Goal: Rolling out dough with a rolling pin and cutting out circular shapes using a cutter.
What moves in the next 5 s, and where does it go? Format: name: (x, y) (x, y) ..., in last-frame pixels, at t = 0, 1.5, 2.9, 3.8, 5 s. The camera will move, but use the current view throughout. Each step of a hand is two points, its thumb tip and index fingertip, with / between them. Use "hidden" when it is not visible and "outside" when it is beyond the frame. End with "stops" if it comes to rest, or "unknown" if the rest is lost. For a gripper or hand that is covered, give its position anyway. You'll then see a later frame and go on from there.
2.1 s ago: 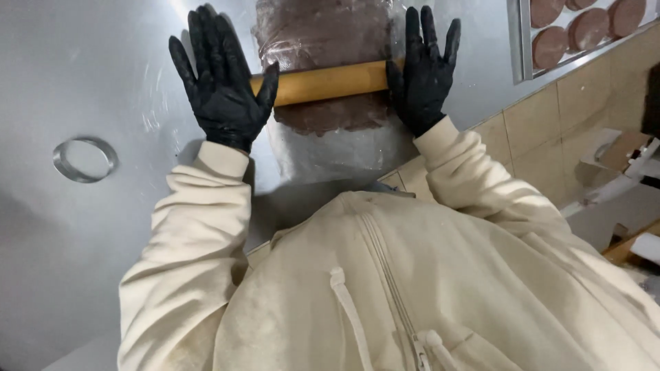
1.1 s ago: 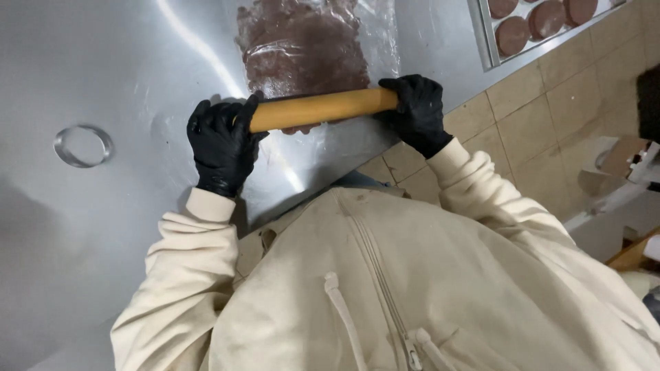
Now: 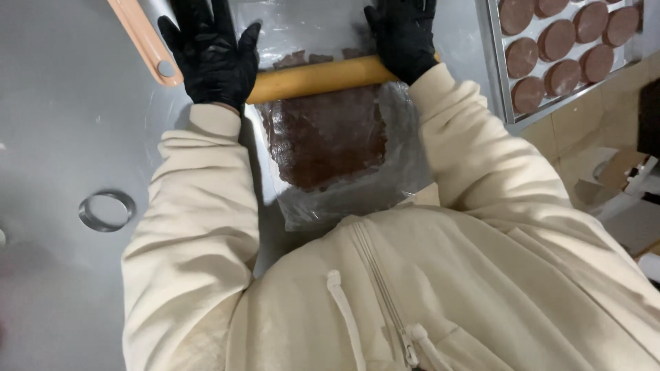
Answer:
wooden rolling pin: (320, 78) (329, 98) (405, 99) (284, 114) (292, 132)
chocolate dough slab: (324, 121) (324, 121) (300, 147) (311, 144) (311, 144)
clear plastic sheet: (330, 124) (326, 122) (296, 150) (309, 149) (309, 149)
left hand: (253, 24)/outside (310, 127)/(299, 91) (283, 242)/(282, 238) (223, 103)/(193, 78) (233, 129)/(191, 100)

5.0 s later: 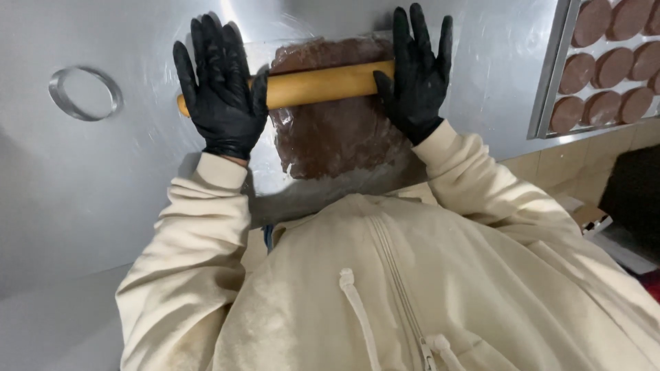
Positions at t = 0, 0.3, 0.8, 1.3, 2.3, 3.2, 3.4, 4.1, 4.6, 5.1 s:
wooden rolling pin: (322, 85) (321, 112) (325, 124) (327, 130) (322, 168) (343, 43) (340, 53) (347, 84) (353, 102) (356, 129)
left hand: (263, 65)/(227, 21) (273, 113)/(244, 72) (266, 127)/(252, 94) (289, 119)/(230, 66) (290, 183)/(263, 144) (282, 42)/(278, 18) (279, 27)/(272, 2) (306, 81)/(284, 33) (307, 123)/(311, 90) (314, 123)/(288, 77)
right hand: (376, 66)/(400, 14) (373, 105)/(394, 63) (388, 94)/(392, 72) unknown

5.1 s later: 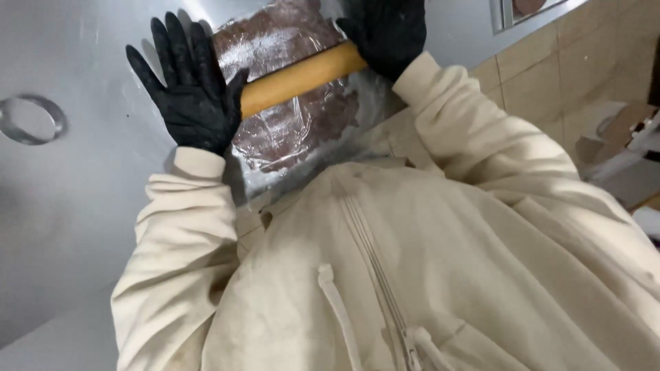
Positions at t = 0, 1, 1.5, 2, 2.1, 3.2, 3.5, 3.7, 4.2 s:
wooden rolling pin: (301, 78) (323, 107) (329, 130) (326, 112) (326, 106) (332, 106) (329, 138) (305, 138) (270, 58)
left hand: (249, 83)/(203, 35) (274, 142)/(275, 111) (294, 160)/(280, 119) (286, 123)/(275, 84) (283, 109)/(272, 68) (298, 136)/(273, 97) (275, 166)/(279, 142) (257, 172)/(249, 145) (213, 53)/(155, 9)

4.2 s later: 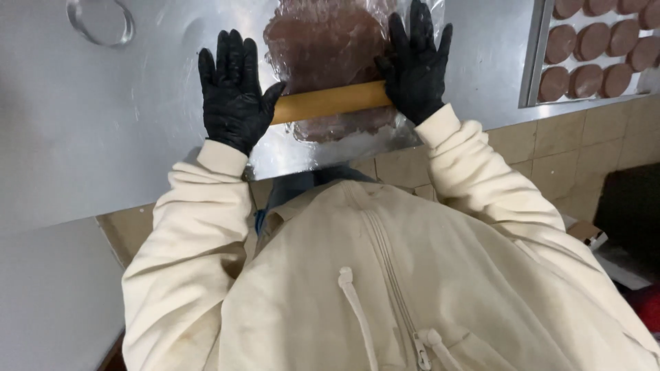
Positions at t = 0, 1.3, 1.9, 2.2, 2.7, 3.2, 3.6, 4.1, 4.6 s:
wooden rolling pin: (328, 102) (330, 23) (332, 55) (327, 72) (324, 96) (320, 139) (317, 170) (319, 188) (428, 88)
chocolate dough slab: (332, 64) (332, 64) (332, 64) (332, 64) (332, 64) (332, 64) (332, 64) (332, 64) (300, 95)
clear plastic sheet: (326, 72) (326, 72) (326, 72) (326, 72) (326, 72) (326, 72) (326, 72) (326, 72) (304, 102)
left hand: (281, 85)/(247, 39) outside (290, 25)/outside (298, 58)/outside (297, 104)/(248, 39) (294, 165)/(265, 114) (288, 217)/(271, 179) (272, 208)/(258, 181) (296, 141)/(292, 86)
right hand: (383, 54)/(394, 15) outside (377, 6)/outside (370, 46)/outside (368, 86)/(386, 34) (359, 152)/(381, 105) (366, 199)/(380, 159) (367, 186)/(371, 164) (430, 168)/(442, 154)

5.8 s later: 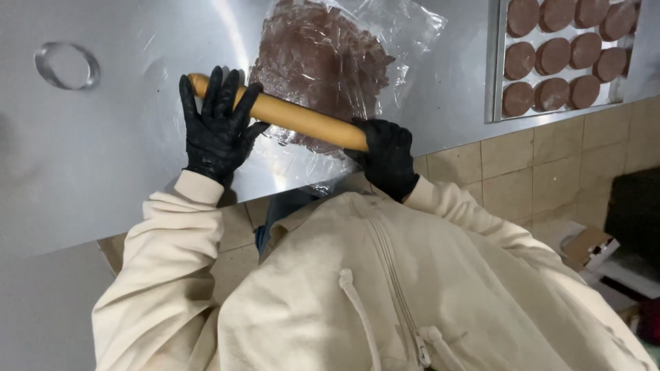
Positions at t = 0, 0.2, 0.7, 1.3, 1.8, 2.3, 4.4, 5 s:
wooden rolling pin: (299, 120) (298, 111) (320, 82) (329, 81) (325, 114) (336, 128) hidden hidden
clear plastic sheet: (330, 72) (330, 72) (330, 72) (330, 72) (330, 72) (330, 72) (330, 72) (347, 55)
left hand: (266, 119)/(255, 80) (270, 119)/(263, 78) (287, 44)/(276, 3) (296, 51)/(275, 16) (298, 143)/(278, 88) (279, 138)/(279, 101) (369, 146)/(373, 94) (413, 128)/(394, 108)
right hand: (345, 152)/(354, 122) (346, 148)/(360, 112) (374, 68)/(394, 30) (379, 72)/(403, 49) (359, 149)/(395, 109) (380, 156)/(405, 126) (432, 6)/(437, 6) (405, 100)/(400, 98)

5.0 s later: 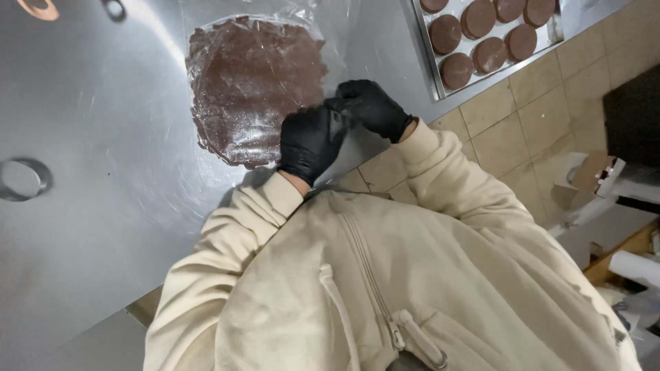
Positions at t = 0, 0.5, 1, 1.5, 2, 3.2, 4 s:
clear plastic sheet: (266, 85) (207, 119) (148, 175) (139, 179) stops
left hand: (350, 135)/(327, 122) (178, 160)/(171, 164) (37, 239)/(38, 244) outside (284, 176)/(246, 139) (279, 145)/(245, 98) (184, 40)/outside
right hand: (338, 108)/(335, 105) (308, 55)/(304, 28) (306, 44)/(299, 11) (309, 67)/(307, 31) (294, 144)/(290, 96) (272, 130)/(257, 79) (180, 17)/outside

